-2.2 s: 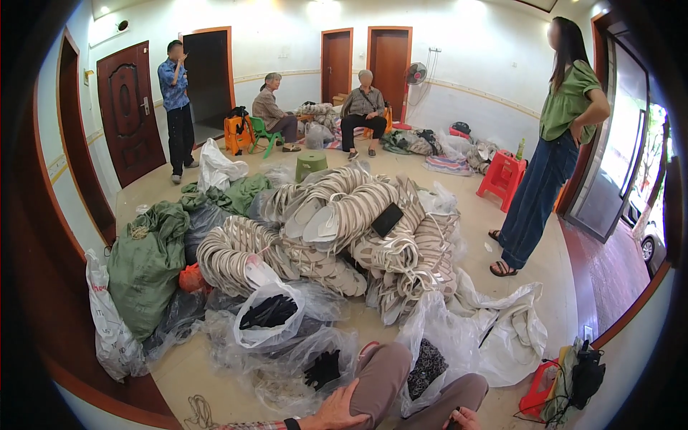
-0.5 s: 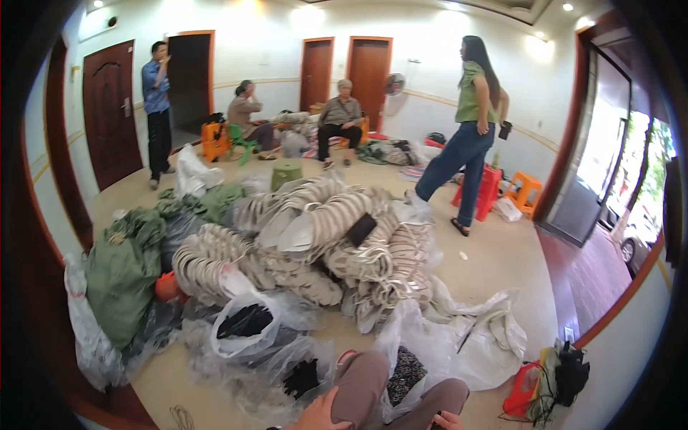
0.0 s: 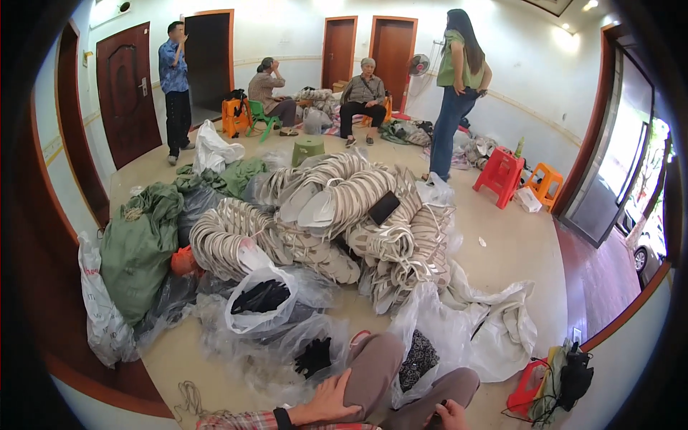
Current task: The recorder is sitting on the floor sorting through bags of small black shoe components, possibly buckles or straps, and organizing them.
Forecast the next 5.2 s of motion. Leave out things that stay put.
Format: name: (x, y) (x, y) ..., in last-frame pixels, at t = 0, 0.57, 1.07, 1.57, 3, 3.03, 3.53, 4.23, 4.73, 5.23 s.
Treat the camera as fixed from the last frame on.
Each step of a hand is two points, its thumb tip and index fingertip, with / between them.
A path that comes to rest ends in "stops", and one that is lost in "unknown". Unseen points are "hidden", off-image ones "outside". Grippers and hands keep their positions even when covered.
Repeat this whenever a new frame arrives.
short black strap with metal buckle: (436, 416) (395, 397) (394, 395) (388, 402) (373, 409) (373, 409) (376, 410) (374, 410) (394, 398) (395, 399)
left hand: (356, 395)/(352, 375) (390, 401)/(391, 391) (388, 397)/(388, 389) (387, 407)/(391, 400) (379, 407)/(385, 407) (378, 406)/(384, 407) (381, 407)/(387, 407) (382, 405)/(387, 408) (389, 402)/(391, 407) (392, 402)/(397, 405)
right hand: (439, 404)/(435, 407) (398, 392)/(401, 391) (397, 389)/(400, 389) (381, 409)/(389, 392) (380, 399)/(386, 400) (379, 399)/(385, 400) (383, 398)/(389, 401) (382, 397)/(389, 401) (389, 395)/(395, 401) (406, 387)/(399, 397)

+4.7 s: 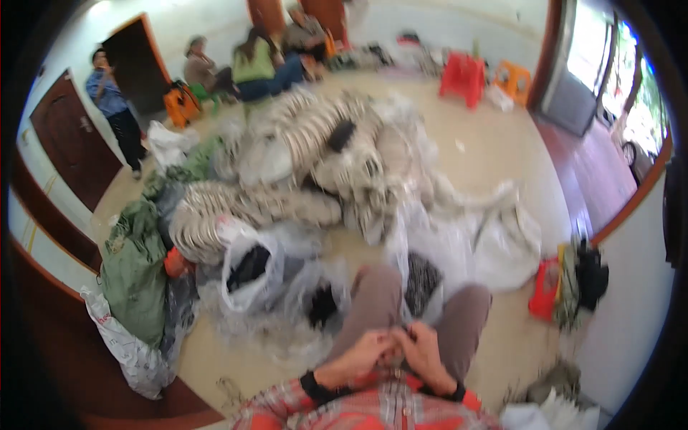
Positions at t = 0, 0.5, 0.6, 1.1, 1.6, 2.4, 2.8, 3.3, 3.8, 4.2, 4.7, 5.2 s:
right hand: (397, 331)/(406, 336) (411, 319)/(407, 331) (411, 320)/(407, 333) (406, 324)/(401, 336) (406, 326)/(404, 338) (403, 335)/(414, 336) (400, 336)/(410, 342) (399, 337)/(403, 342) (394, 342)/(402, 343) (476, 415)/(479, 403) outside (402, 342)/(416, 335)

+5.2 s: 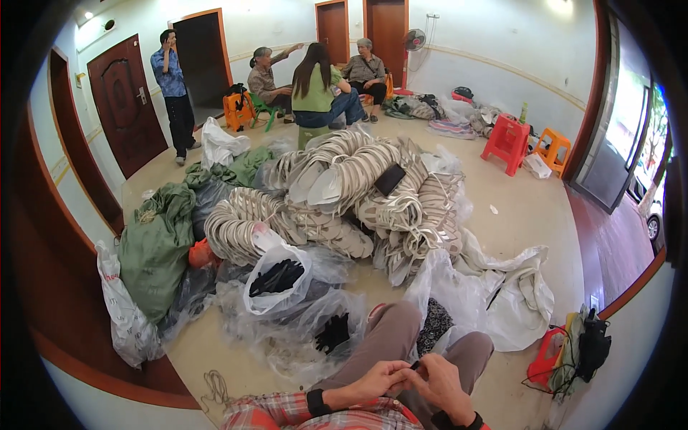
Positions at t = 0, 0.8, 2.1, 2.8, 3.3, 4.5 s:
short black strap with metal buckle: (414, 365) (414, 376) (403, 379) (395, 383) hidden (398, 376)
left hand: (408, 371)/(413, 377) (410, 378)/(414, 386) (410, 375)/(416, 376) (407, 376)/(411, 380) (403, 379)/(408, 379) (394, 383)/(404, 376)
right hand: (409, 371)/(423, 368) (410, 373)/(418, 379) (422, 356)/(416, 370) (413, 365)/(413, 378) (407, 383)/(408, 381) (405, 401)/(411, 390)

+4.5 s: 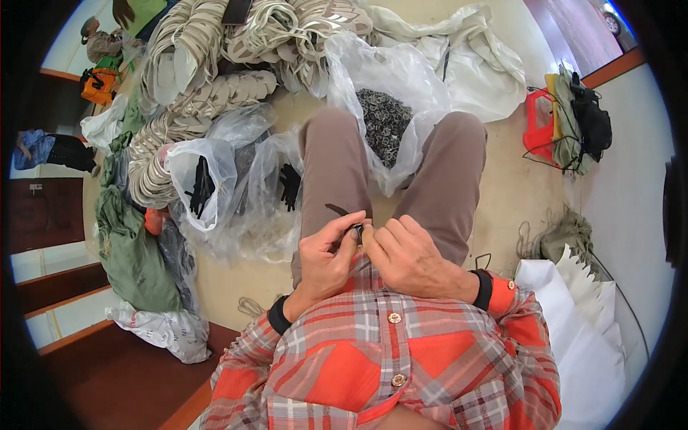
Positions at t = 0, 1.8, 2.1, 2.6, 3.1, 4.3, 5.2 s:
short black strap with metal buckle: (350, 220) (350, 234) (353, 243) (377, 243) (364, 239) (332, 218) (334, 203)
left hand: (354, 231)/(361, 215) (367, 230)/(373, 225) (363, 244)/(364, 231) (368, 255)/(372, 243) (361, 249)/(363, 236) (346, 225)/(343, 210) (350, 212)/(350, 205)
right hand: (379, 253)/(376, 234) (376, 246)/(381, 242) (386, 267)/(386, 257) (385, 267)/(393, 260) (387, 273)/(385, 256) (355, 234)/(354, 214) (351, 211)/(339, 199)

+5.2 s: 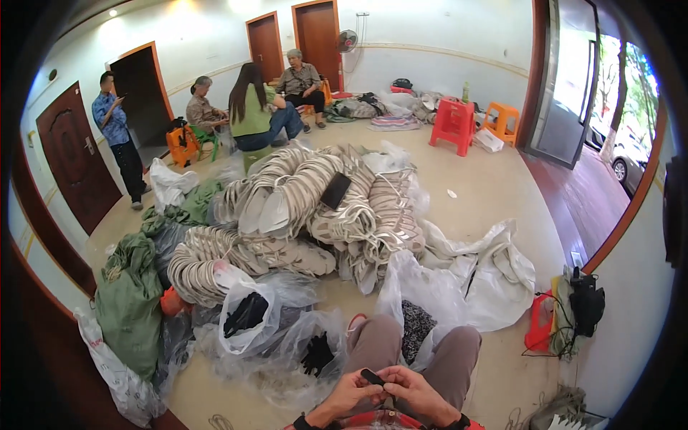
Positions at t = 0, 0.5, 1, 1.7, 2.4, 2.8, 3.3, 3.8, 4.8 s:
short black strap with metal buckle: (373, 378) (410, 353) (413, 361) (414, 366) (386, 366) (375, 379) (375, 377) stops
left hand: (381, 387)/(381, 383) (260, 316)/(259, 312) (241, 275)/(237, 267) (236, 210)/(232, 190) (391, 378)/(392, 365) (387, 381)/(388, 375) (386, 381)/(392, 376) (381, 376)/(384, 370) (385, 379)/(387, 368)
right hand: (387, 386)/(379, 377) (416, 362)/(411, 360) (423, 365)/(420, 363) (422, 368)/(418, 362) (395, 374)/(393, 367) (393, 383)/(391, 377) (395, 379)/(390, 377) (391, 368)/(390, 373) (396, 376)/(397, 375)

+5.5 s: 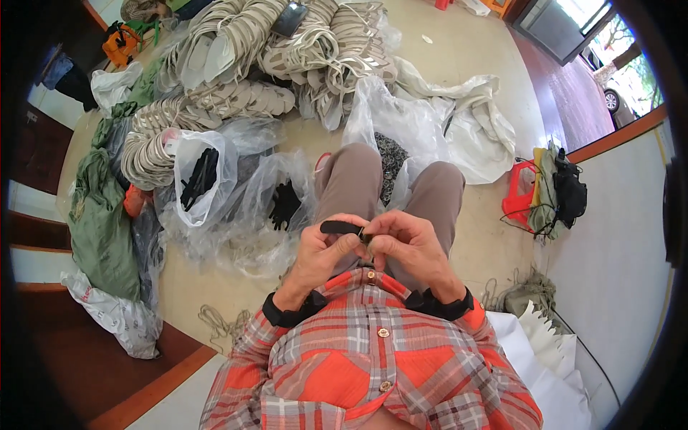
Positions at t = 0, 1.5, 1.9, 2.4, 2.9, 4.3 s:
short black strap with metal buckle: (345, 229) (356, 226) (351, 251) (361, 246) (345, 217) hidden
left hand: (358, 238)/(366, 225) (355, 229)/(362, 220) (350, 233)/(357, 232) (357, 244)/(362, 234) (347, 224)/(350, 218) (245, 204)/(247, 202)
right hand: (374, 239)/(372, 235) (357, 238)/(368, 232) (362, 261)/(364, 248) (361, 253)/(368, 243) (359, 231)/(362, 228) (397, 221)/(397, 225)

